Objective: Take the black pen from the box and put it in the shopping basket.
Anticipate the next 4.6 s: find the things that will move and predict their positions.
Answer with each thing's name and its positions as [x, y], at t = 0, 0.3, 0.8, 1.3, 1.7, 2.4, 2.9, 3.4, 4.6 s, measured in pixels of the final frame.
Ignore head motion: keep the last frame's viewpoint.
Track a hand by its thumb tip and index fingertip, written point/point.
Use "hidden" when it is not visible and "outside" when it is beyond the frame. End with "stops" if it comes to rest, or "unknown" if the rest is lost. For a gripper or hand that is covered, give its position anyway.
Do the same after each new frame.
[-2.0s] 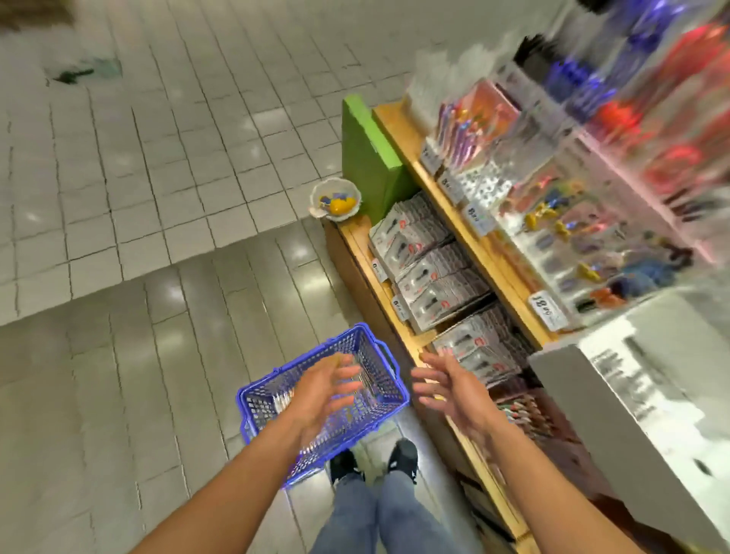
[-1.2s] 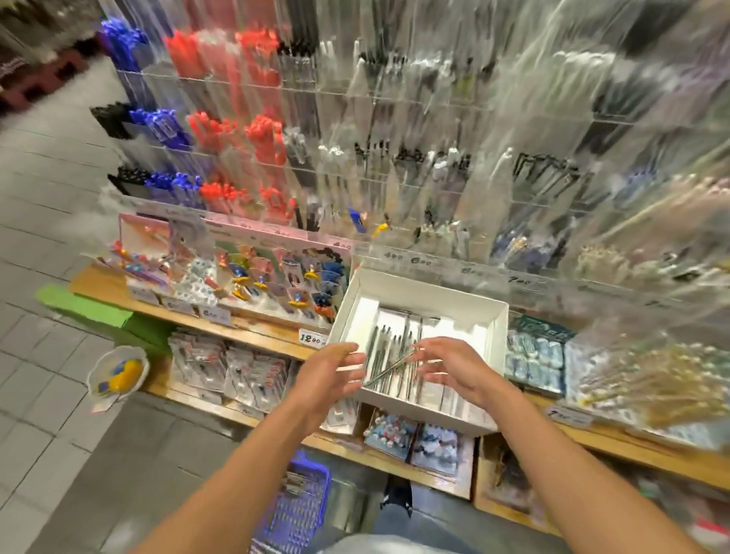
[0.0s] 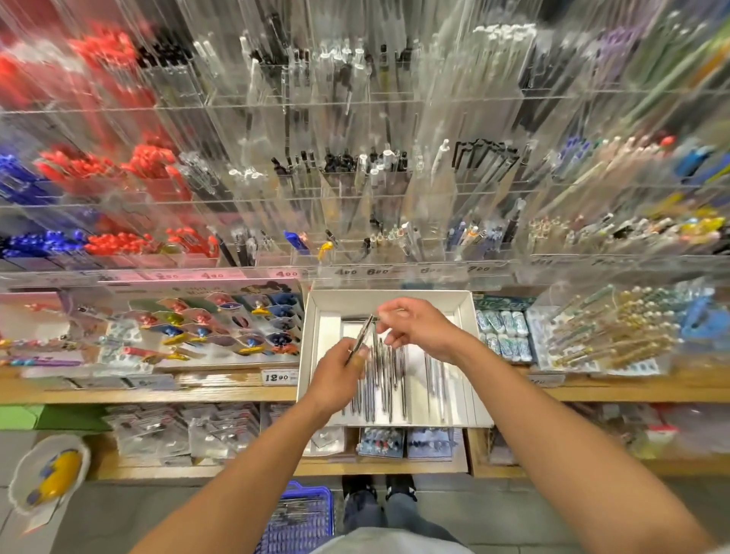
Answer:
bunch of black pens: [360, 339] [337, 345] [335, 345] [342, 357] [334, 360] [333, 360] [330, 374] [333, 371] [340, 373]
left hand: [365, 346]/[367, 355] [343, 349]/[349, 362] [339, 355]/[345, 366] [349, 350]/[355, 364] [336, 350]/[349, 351] [350, 350]/[344, 352] [336, 350]/[336, 359] [346, 347]/[329, 355] [356, 346]/[348, 356]
right hand: [381, 316]/[379, 316] [393, 389]/[390, 382] [384, 387]/[393, 370] [347, 370]/[351, 363] [392, 366]/[393, 369] [363, 372]/[372, 384] [383, 370]/[380, 372] [378, 378]/[385, 374] [367, 389]/[366, 376]

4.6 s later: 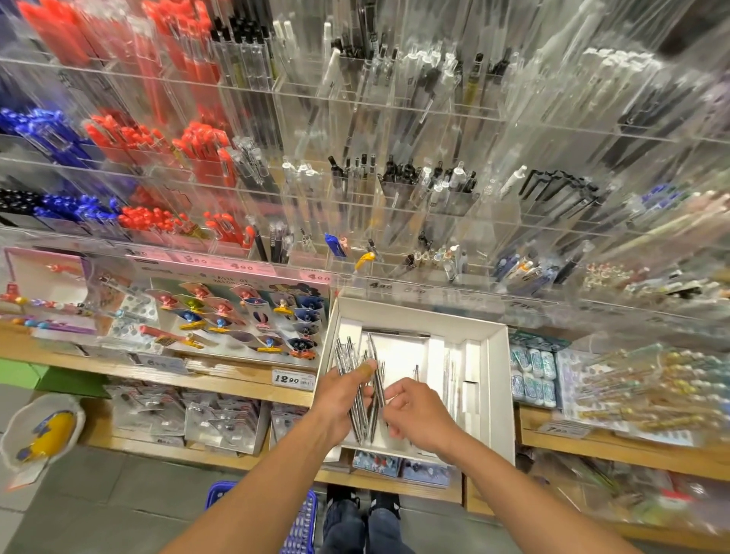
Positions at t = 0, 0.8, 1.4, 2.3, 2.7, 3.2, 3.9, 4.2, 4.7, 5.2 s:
bunch of black pens: [352, 386] [348, 387] [343, 385] [338, 389] [332, 393] [348, 398] [327, 402] [338, 400] [323, 398] [314, 404]
left hand: [377, 363]/[364, 370] [370, 369]/[359, 373] [364, 367]/[363, 368] [362, 368]/[360, 370] [355, 375]/[357, 376] [374, 364]/[379, 377] [350, 381]/[349, 382] [359, 371]/[368, 376] [352, 377]/[347, 375] [337, 383]/[334, 378]
right hand: [383, 412]/[383, 397] [393, 392]/[399, 393] [381, 400]/[387, 409] [361, 370]/[365, 373] [371, 390]/[376, 394] [353, 385]/[363, 381] [371, 394]/[380, 394] [363, 381]/[358, 365] [360, 371]/[362, 363] [367, 384]/[371, 387]

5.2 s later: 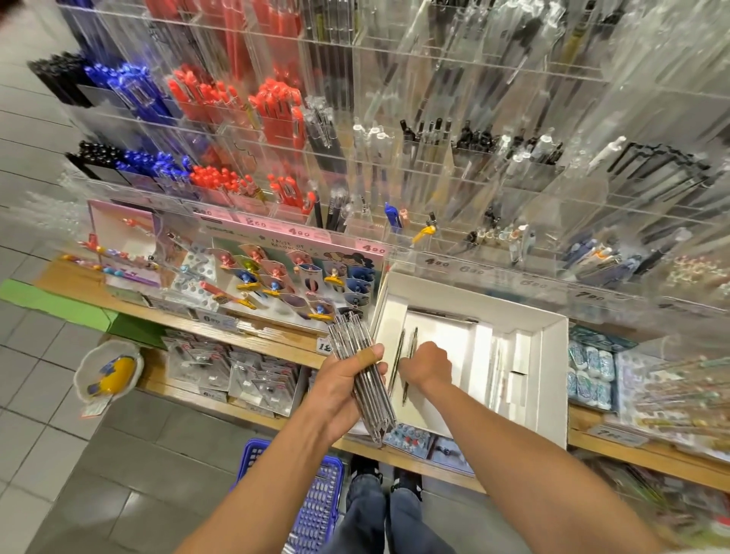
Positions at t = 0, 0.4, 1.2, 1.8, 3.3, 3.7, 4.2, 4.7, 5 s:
bunch of black pens: [363, 372] [376, 366] [356, 373] [371, 367] [389, 357] [430, 367] [440, 380] [429, 379] [428, 376]
left hand: [388, 354]/[383, 350] [397, 333]/[410, 345] [375, 350]/[376, 350] [396, 349]/[395, 344] [414, 351]/[416, 349] [448, 329]/[471, 343] [466, 375]/[460, 363] [453, 373]/[453, 366] [455, 373]/[449, 363]
right hand: [409, 362]/[413, 365] [390, 358]/[390, 344] [403, 368]/[403, 367] [450, 385]/[442, 383] [459, 314]/[450, 319] [435, 344]/[443, 341] [509, 365]/[505, 347] [501, 377]/[487, 365] [505, 384]/[494, 371]

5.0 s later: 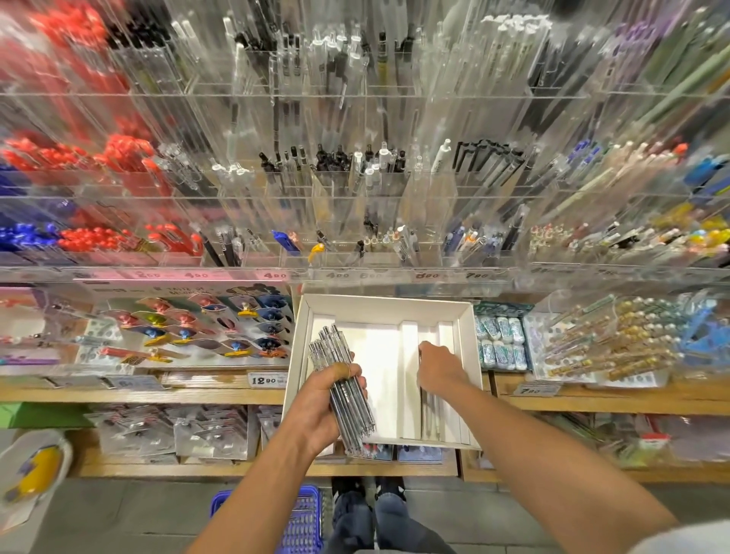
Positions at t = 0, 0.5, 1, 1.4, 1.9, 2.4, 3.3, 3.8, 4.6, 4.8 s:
bunch of black pens: [342, 386] [347, 390] [354, 397] [345, 388] [340, 387] [330, 390] [329, 395] [320, 406] stops
small bunch of white pens: [432, 411] [432, 411] [432, 411] [432, 411] [432, 411] [432, 411] [371, 395] [362, 400] stops
left hand: [365, 377]/[362, 368] [368, 380]/[369, 375] [385, 386]/[383, 379] [368, 383]/[371, 382] [358, 384]/[362, 377] [351, 392]/[355, 386] [351, 396]/[354, 389] [341, 406]/[342, 391] [337, 404]/[340, 393] [334, 405]/[338, 394]
right hand: [433, 370]/[423, 361] [412, 337]/[418, 345] [355, 332]/[360, 335] [421, 333]/[418, 329] [424, 382]/[422, 380] [430, 377]/[423, 349] [373, 350]/[370, 354] [431, 358]/[425, 344] [422, 377]/[424, 370] [412, 352]/[415, 354]

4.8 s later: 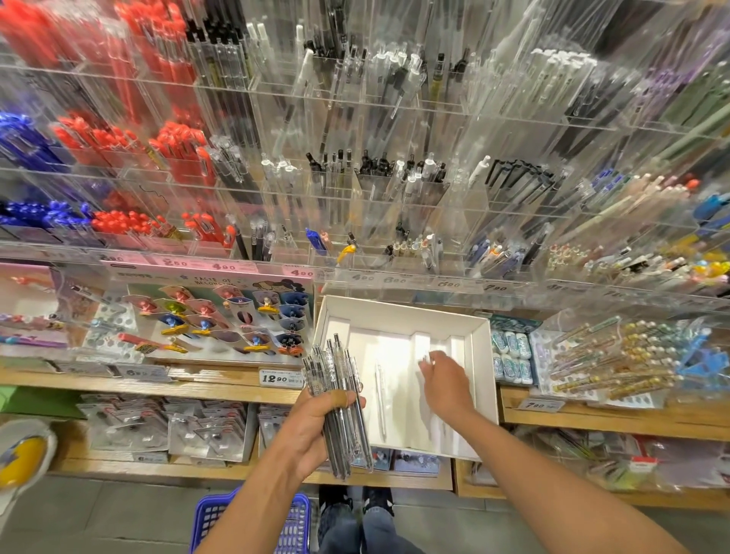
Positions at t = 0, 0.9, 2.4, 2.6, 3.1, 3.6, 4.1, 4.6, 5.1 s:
bunch of black pens: [336, 404] [277, 472] outside outside outside outside outside outside outside
small bunch of white pens: [380, 402] [379, 387] outside outside outside outside stops
left hand: [357, 404]/[355, 395] [322, 421]/[320, 405] outside outside outside [256, 538]/[252, 549] [260, 526]/[247, 549] outside outside
right hand: [426, 359]/[427, 362] [366, 364]/[366, 366] outside outside outside [273, 518]/[272, 515] [271, 527]/[267, 528] [268, 496]/[265, 473] [255, 499]/[264, 488]

